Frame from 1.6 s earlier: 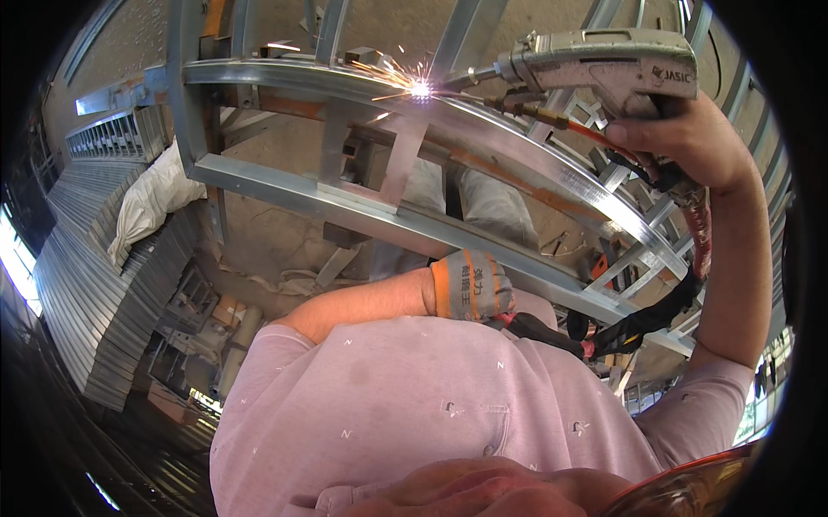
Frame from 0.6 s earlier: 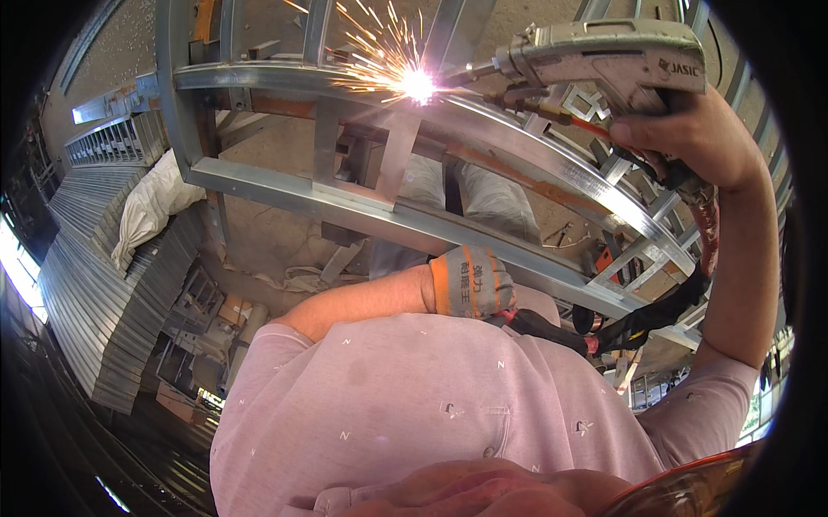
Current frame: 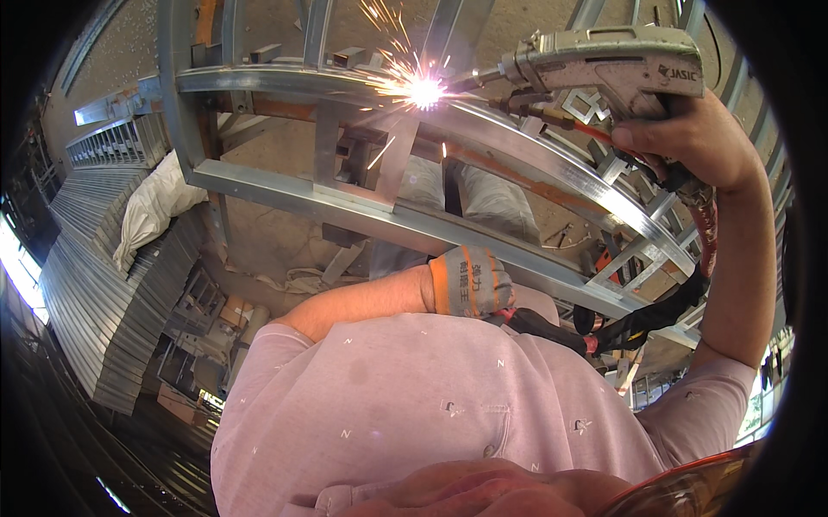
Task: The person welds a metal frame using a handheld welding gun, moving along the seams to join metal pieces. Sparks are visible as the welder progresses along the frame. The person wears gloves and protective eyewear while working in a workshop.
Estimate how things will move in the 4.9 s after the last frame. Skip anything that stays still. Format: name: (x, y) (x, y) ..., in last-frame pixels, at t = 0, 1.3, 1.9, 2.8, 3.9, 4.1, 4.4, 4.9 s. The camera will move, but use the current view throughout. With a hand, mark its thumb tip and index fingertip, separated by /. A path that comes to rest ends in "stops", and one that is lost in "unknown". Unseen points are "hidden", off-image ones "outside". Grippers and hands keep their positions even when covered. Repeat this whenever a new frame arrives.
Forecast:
grey handheld welding gun: (617, 70) (665, 129) (667, 130) (671, 133) (708, 158) (715, 187) (711, 193) (706, 178)
black and red welding cable: (624, 332) (645, 341) (646, 338) (646, 337) (636, 360) (642, 374) (661, 368) (668, 351)
left hand: (493, 309)/(497, 299) (513, 314)/(528, 303) (512, 314)/(527, 305) (513, 313)/(527, 304) (508, 315)/(529, 304) (525, 321)/(545, 312) (551, 336)/(573, 322) (557, 330)/(571, 319)
right hand: (619, 138)/(612, 103) (666, 186)/(663, 163) (664, 190)/(658, 161) (668, 194)/(660, 164) (700, 215)/(698, 190) (709, 237)/(710, 215) (702, 243)/(701, 220) (697, 228)/(696, 208)

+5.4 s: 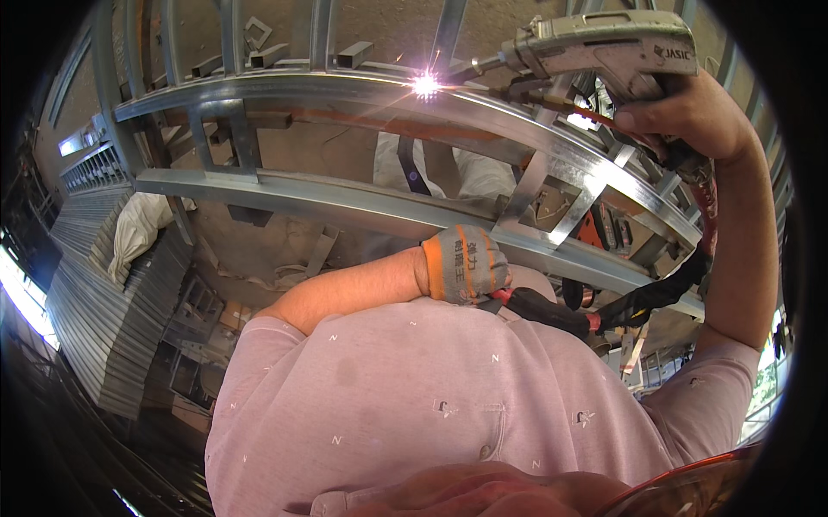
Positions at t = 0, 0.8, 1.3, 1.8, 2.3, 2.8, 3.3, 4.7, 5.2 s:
grey handheld welding gun: (613, 52) (620, 57) (623, 60) (664, 80) (670, 108) (665, 104) (672, 109) (709, 141) (724, 174)
black and red welding cable: (625, 309) (627, 309) (627, 309) (645, 323) (657, 318) (659, 311) (660, 312) (653, 332) (676, 343)
left hand: (484, 293)/(497, 281) (482, 293)/(498, 282) (483, 295)/(500, 281) (504, 299)/(526, 287) (523, 297)/(537, 285) (526, 297)/(540, 284) (522, 295)/(541, 283) (522, 298)/(536, 286) (563, 306)/(578, 296)
right hand: (622, 126)/(614, 99) (626, 132)/(619, 98) (635, 134)/(627, 104) (671, 146)/(664, 113) (673, 173)/(665, 141) (671, 168)/(661, 134) (674, 181)/(666, 137) (702, 199)/(700, 171) (716, 222)/(715, 201)

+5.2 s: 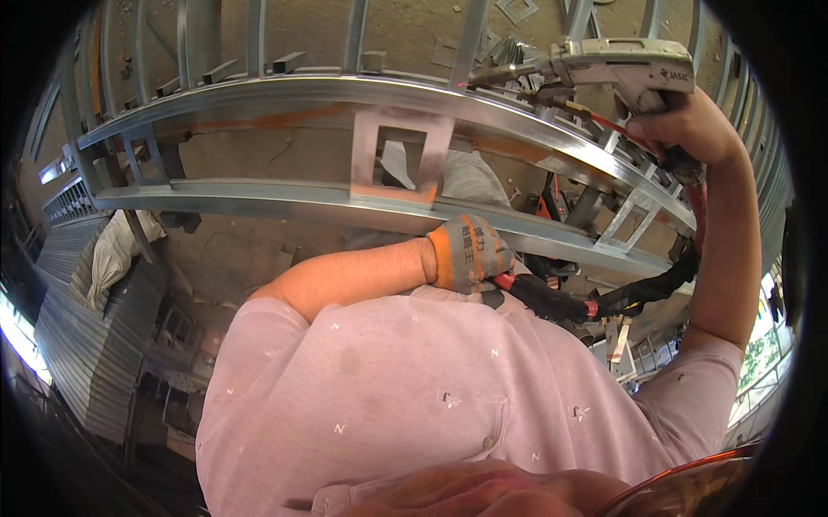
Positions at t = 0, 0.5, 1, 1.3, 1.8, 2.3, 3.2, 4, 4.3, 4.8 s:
grey handheld welding gun: (626, 72) (597, 59) (594, 59) (598, 61) (602, 63) (607, 66) (649, 108) stops
black and red welding cable: (624, 300) (630, 273) (628, 273) (629, 274) (629, 275) (629, 275) (650, 285) (652, 276) stops
left hand: (478, 280)/(493, 267) (488, 280)/(502, 265) (488, 283)/(503, 266) (488, 284)/(504, 266) (489, 282)/(500, 267) (490, 280)/(499, 266) (520, 285)/(532, 271) (524, 283)/(538, 263) stops
right hand: (633, 132)/(628, 110) (613, 120)/(601, 94) (611, 121)/(596, 91) (615, 122)/(600, 93) (617, 124)/(602, 90) (622, 129)/(607, 97) (657, 163)/(647, 136) stops

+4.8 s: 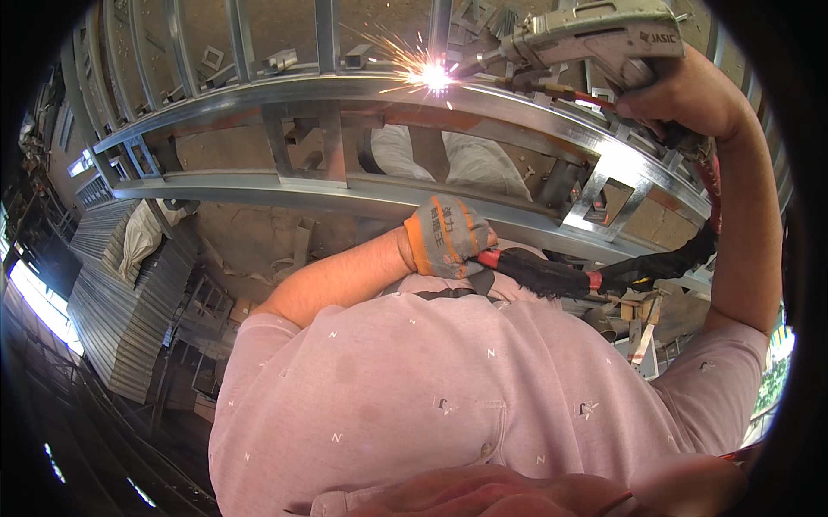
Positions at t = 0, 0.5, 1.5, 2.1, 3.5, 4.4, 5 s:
grey handheld welding gun: (605, 39) (615, 45) (682, 98) (672, 87) (677, 89) (714, 129) (709, 131)
black and red welding cable: (627, 273) (624, 277) (658, 315) (665, 301) (668, 296) (686, 313) (688, 303)
left hand: (472, 263)/(487, 243) (475, 261)/(485, 244) (528, 280)/(543, 269) (534, 280)/(547, 268) (531, 277)/(548, 264) (561, 287)/(582, 273) (565, 289)/(586, 273)
right hand: (627, 110)/(612, 78) (638, 117)/(625, 81) (689, 168)/(682, 141) (683, 157)/(673, 126) (691, 157)/(680, 123) (719, 191)/(710, 156) (712, 189)/(704, 154)

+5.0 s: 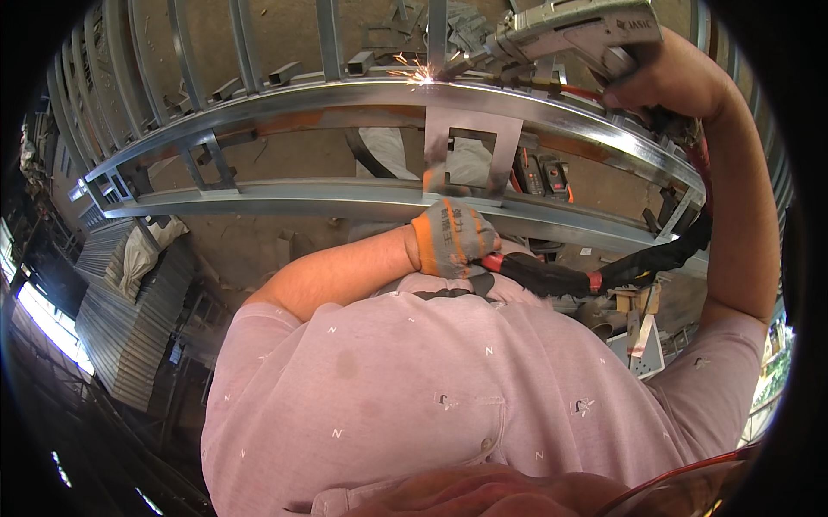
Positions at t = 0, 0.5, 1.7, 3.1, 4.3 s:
grey handheld welding gun: (587, 31) (587, 31) (605, 39) (662, 85) (673, 91)
black and red welding cable: (626, 269) (627, 266) (626, 274) (657, 284) (669, 272)
left hand: (470, 269)/(493, 248) (467, 269)/(491, 247) (468, 259)/(489, 247) (520, 272)/(531, 257) (527, 272)/(542, 252)
right hand: (617, 102)/(597, 65) (615, 103)/(589, 57) (634, 115)/(616, 75) (676, 154)/(661, 107) (676, 163)/(649, 108)

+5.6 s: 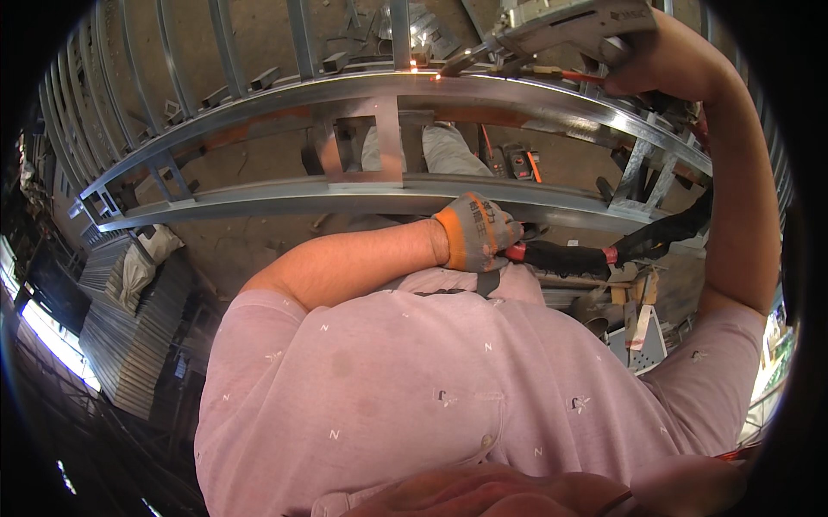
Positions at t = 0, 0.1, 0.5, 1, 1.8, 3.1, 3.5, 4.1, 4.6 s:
grey handheld welding gun: (585, 25) (619, 28) (634, 51) (631, 47) (639, 51) (642, 53) (682, 59) hidden hidden
black and red welding cable: (639, 244) (644, 253) (655, 256) (656, 248) (660, 243) (658, 247) (654, 264) (445, 309) (260, 195)
left hand: (489, 254)/(501, 239) (494, 254)/(508, 239) (509, 255)/(524, 240) (515, 257)/(526, 239) (508, 253)/(524, 240) (509, 253)/(523, 238) (510, 251)/(524, 236) (337, 258)/(339, 244) (271, 256)/(254, 248)
right hand: (610, 103)/(579, 57) (643, 98)/(618, 56) (656, 115)/(634, 66) (653, 115)/(625, 61) (648, 128)/(609, 67) (665, 120)/(643, 64) (699, 130)/(688, 94) (732, 243)/(738, 176) (71, 111)/(83, 95)

